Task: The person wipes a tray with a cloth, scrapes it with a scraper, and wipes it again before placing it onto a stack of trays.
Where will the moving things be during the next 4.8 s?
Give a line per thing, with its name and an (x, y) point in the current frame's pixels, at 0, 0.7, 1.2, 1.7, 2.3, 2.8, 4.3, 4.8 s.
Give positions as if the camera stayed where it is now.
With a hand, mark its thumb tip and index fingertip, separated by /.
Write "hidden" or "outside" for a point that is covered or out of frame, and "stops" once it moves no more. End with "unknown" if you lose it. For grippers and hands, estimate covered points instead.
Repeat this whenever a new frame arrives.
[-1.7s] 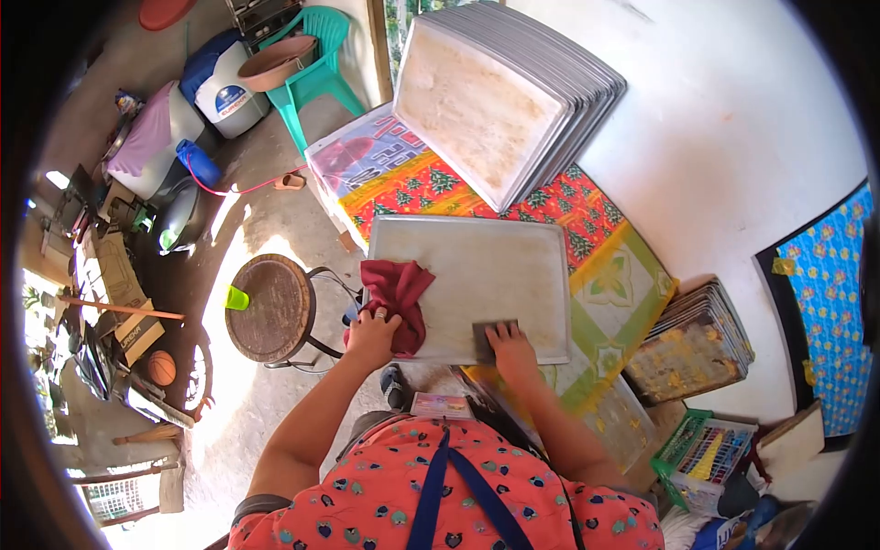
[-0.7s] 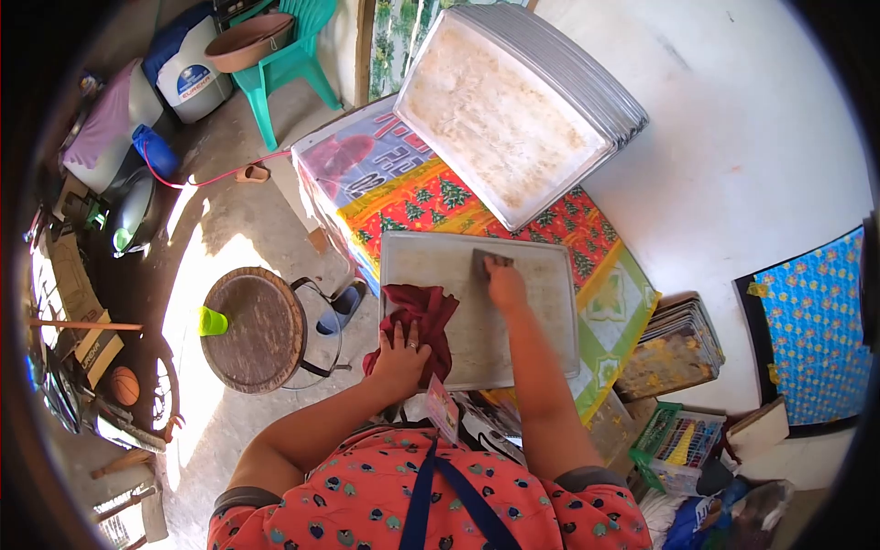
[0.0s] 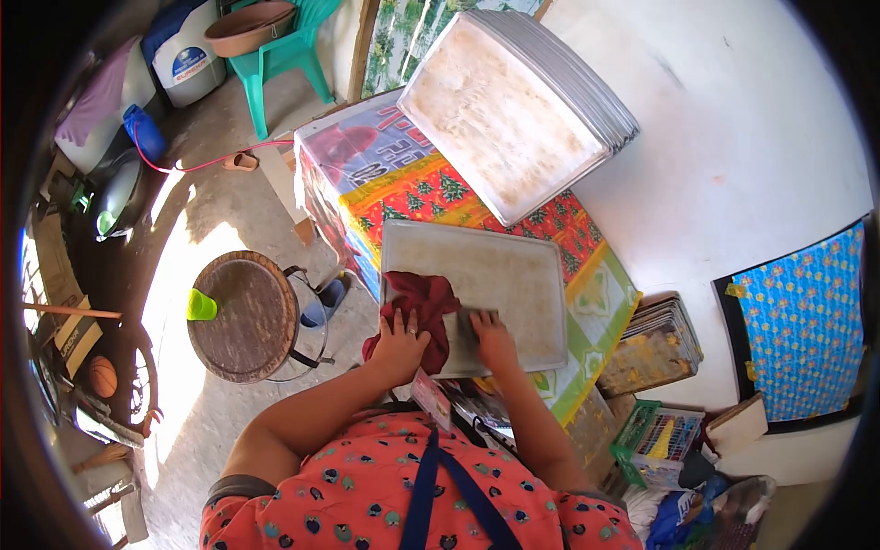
metal baking tray: (476, 297) (473, 296) (474, 292) (473, 294) (488, 305) (475, 302) (495, 309) (489, 307)
dark red cloth: (417, 313) (415, 314) (409, 329) (413, 315) (425, 317) (397, 390) (455, 306) (449, 300)
dark flat scraper: (477, 323) (454, 262) (407, 259) (505, 264) (522, 354) (459, 320) (477, 359) (509, 337)
left hand: (414, 356)/(418, 334) (414, 358)/(418, 336) (417, 356)/(420, 336) (415, 356)/(418, 334) (416, 363)/(421, 330) (403, 421)/(382, 397) (453, 333)/(454, 291) (453, 332)/(453, 283)
right hand: (483, 337)/(473, 313) (459, 272)/(449, 256) (412, 267)/(402, 253) (503, 275)/(500, 260) (528, 366)/(523, 347) (465, 330)/(456, 313) (481, 370)/(485, 347) (507, 347)/(514, 330)

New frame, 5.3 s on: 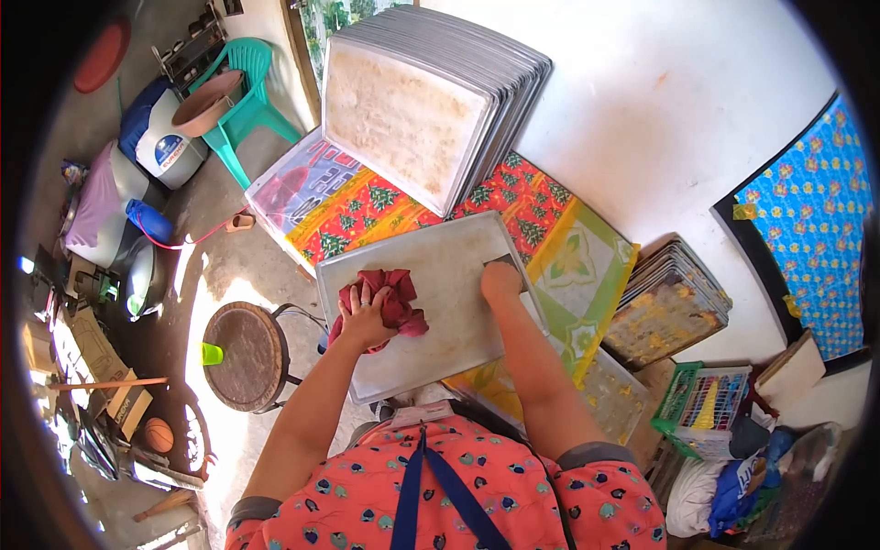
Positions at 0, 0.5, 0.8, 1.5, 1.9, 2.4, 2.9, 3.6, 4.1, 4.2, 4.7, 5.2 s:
metal baking tray: (429, 302) (433, 304) (435, 305) (440, 307) (440, 307) (437, 299) (428, 321) (424, 318) (425, 321) (426, 321) (432, 325) (407, 361)
dark red cloth: (385, 304) (385, 304) (391, 308) (404, 318) (506, 344) (535, 330) (525, 348) (411, 282) (512, 280) (518, 294) (540, 391) (531, 384)
dark flat scraper: (505, 272) (479, 301) (521, 311) (581, 303) (592, 306) stops
right hand: (484, 276)/(488, 280) (465, 313)/(471, 312) (495, 323)/(504, 320) (573, 317)/(590, 292) (490, 368)/(492, 333) (494, 335)/(513, 302) (498, 349)/(511, 327) (389, 289)/(397, 261) (495, 265)/(513, 250) (501, 282)/(519, 265) (519, 392)/(537, 381) (537, 372)/(540, 361)

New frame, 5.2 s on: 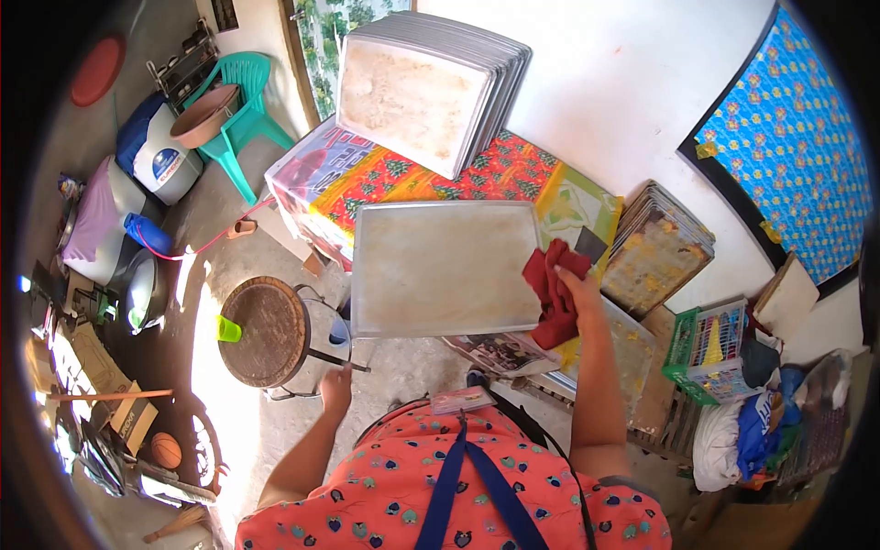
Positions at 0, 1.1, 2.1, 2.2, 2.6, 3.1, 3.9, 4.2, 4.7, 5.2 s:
dark red cloth: (554, 289) (521, 228) (398, 313) (407, 328) (510, 316) (515, 273) (380, 282) (493, 244) (415, 326) (547, 284)
left hand: (349, 369)/(346, 379) (374, 304)/(374, 315) (350, 307)/(377, 307) (363, 304)/(381, 315) (379, 305)/(387, 314) (380, 306)/(388, 321) (385, 314)/(386, 317) (388, 309)/(387, 322) (377, 308)/(379, 319) (386, 317)/(385, 329)
right hand: (558, 268)/(558, 266) (499, 212)/(526, 200) (380, 334)/(378, 310) (394, 356)/(388, 335) (508, 332)/(503, 313) (558, 246)/(563, 233) (376, 298)/(373, 265) (490, 244)/(495, 223) (428, 349)/(414, 328) (548, 286)/(549, 266)

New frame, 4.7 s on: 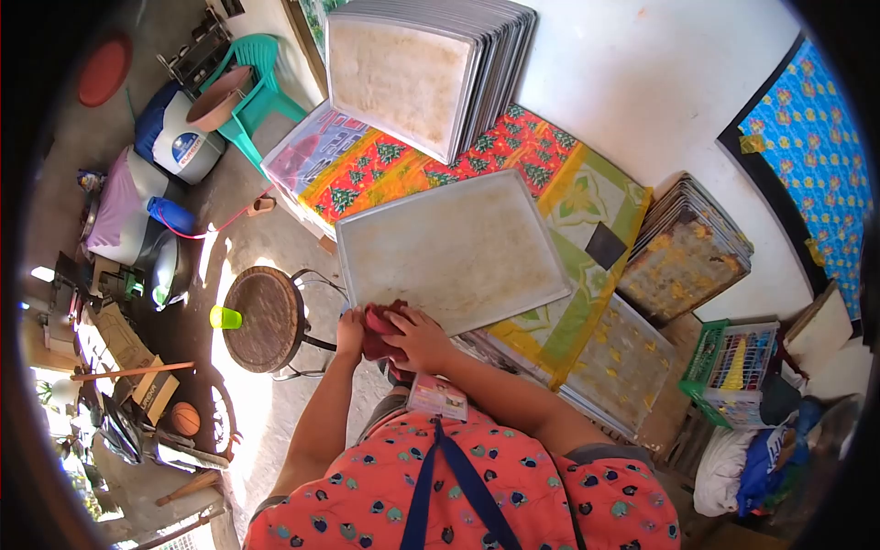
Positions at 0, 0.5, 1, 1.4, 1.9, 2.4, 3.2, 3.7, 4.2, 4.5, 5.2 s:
metal baking tray: (451, 257) (445, 267) (442, 266) (429, 273) (447, 272) (452, 266) (433, 261) (339, 212) (350, 245) (359, 242) (367, 246)
dark red cloth: (389, 331) (545, 291) (354, 301) (474, 205) (508, 294) (408, 349) (554, 392) (387, 268) (486, 165) (471, 255) (501, 246)
left hand: (357, 307)/(362, 318) (362, 319)/(365, 329) (367, 331)/(364, 335) (360, 327)/(363, 340) (356, 321)/(365, 333) (354, 318)/(364, 318) (362, 311)/(398, 309) (241, 192)/(261, 190) (245, 278)/(252, 258) (240, 277)/(260, 255) (263, 283)/(280, 245)
right hand: (396, 359)/(384, 336) (544, 296)/(548, 272) (350, 304)/(336, 288) (474, 202)/(477, 183) (504, 301)/(514, 277) (424, 367)/(409, 349) (556, 391)/(579, 378) (372, 311)/(389, 254) (483, 164)/(501, 140) (460, 258)/(481, 233) (491, 246)/(510, 227)

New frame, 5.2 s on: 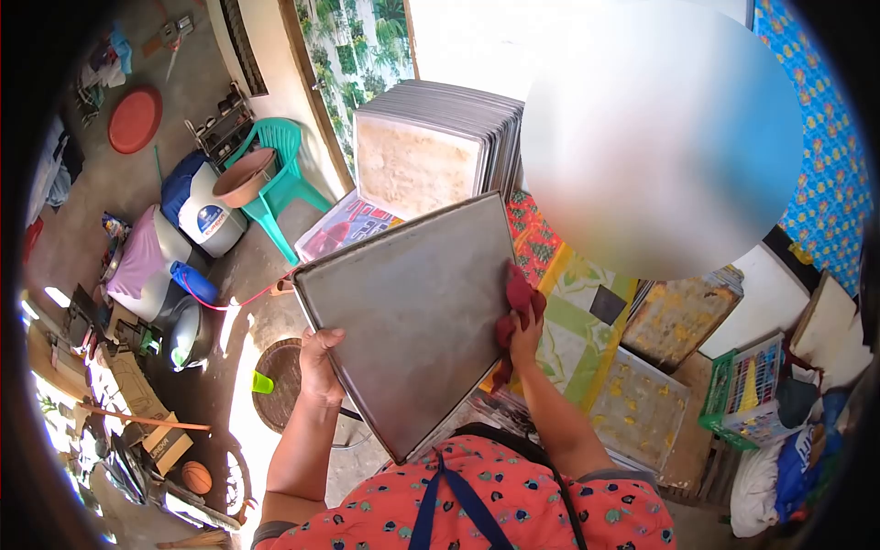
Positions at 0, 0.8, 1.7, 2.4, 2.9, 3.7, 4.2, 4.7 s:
metal baking tray: (410, 313) (345, 289) (386, 330) (365, 302) (337, 305) (387, 303) (394, 176) (417, 168)
dark red cloth: (517, 313) (550, 271) (504, 261) (396, 381) (559, 320) (581, 335) stops
left hand: (334, 333)/(345, 307) (217, 394)/(204, 327) (321, 371)/(334, 341) (313, 372)/(320, 335) (266, 369)/(271, 327) (291, 281)/(307, 284) (315, 150)/(324, 154) (371, 173)/(351, 168)
right hand: (508, 314)/(523, 296) (547, 255)/(550, 240) (448, 288)/(459, 269) (390, 418)/(378, 399) (542, 314)/(554, 288) (502, 311)/(496, 316) (474, 198)/(473, 200) (466, 196)/(487, 194)

